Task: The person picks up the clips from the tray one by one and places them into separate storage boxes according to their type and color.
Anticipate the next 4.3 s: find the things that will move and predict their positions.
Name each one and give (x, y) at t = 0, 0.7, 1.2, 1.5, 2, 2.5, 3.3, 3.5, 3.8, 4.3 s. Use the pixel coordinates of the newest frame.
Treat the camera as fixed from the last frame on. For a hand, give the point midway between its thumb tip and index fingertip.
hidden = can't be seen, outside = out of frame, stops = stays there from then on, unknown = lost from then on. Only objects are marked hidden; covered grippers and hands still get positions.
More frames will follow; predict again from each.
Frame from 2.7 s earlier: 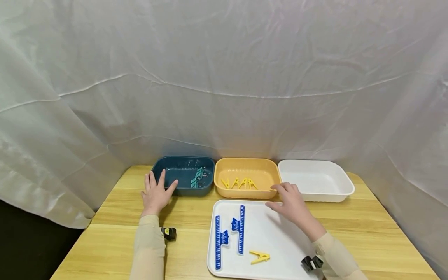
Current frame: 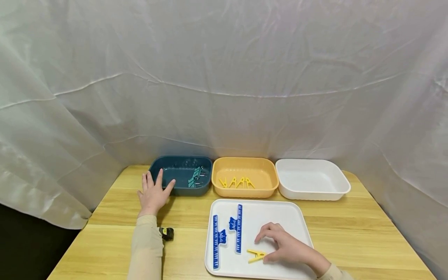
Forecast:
yellow clothespin: (258, 256) (258, 256) (258, 256) (258, 255) (261, 247) (267, 237) (275, 222) (276, 219) (275, 212) (272, 202)
right hand: (260, 253) (261, 255) (261, 256) (262, 255) (265, 249) (271, 238) (280, 225) (281, 221) (280, 215) (277, 206)

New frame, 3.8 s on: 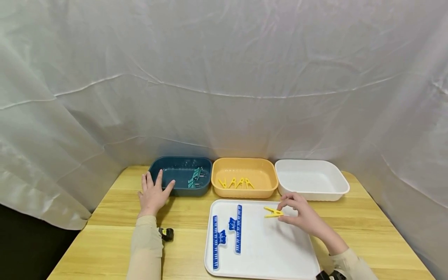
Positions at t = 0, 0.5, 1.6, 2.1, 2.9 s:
yellow clothespin: (274, 212) (271, 203) (269, 188) (266, 183) (261, 178)
right hand: (279, 215) (276, 206) (272, 191) (270, 186) (266, 181)

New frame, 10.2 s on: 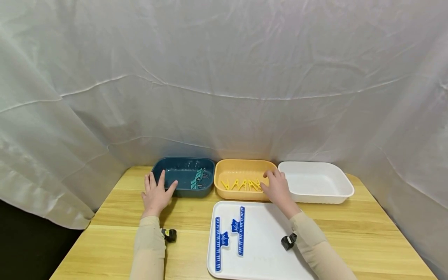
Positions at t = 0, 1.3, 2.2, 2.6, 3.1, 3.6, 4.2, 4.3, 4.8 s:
right hand: (264, 180) (262, 188) (256, 195) (249, 201) (241, 210) (235, 216) (230, 224) stops

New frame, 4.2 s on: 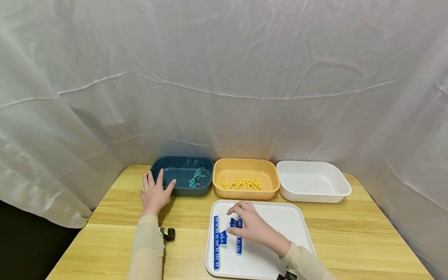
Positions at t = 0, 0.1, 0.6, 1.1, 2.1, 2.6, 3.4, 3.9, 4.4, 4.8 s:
right hand: (228, 223) (228, 223) (229, 225) (233, 226) (234, 231) (237, 229) (248, 215) (248, 216) (250, 219) (252, 222)

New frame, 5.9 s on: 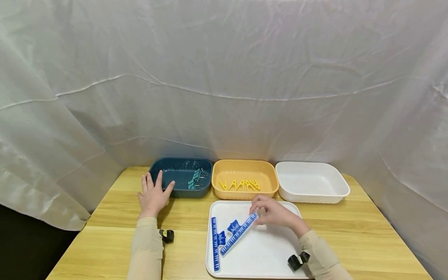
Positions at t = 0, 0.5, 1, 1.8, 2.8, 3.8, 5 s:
long blue piano-pattern clip: (239, 233) (242, 231) (247, 226) (257, 214) (271, 198) (290, 184) (304, 174)
right hand: (252, 220) (258, 220) (264, 216) (273, 208) (290, 196) (310, 186) (322, 180)

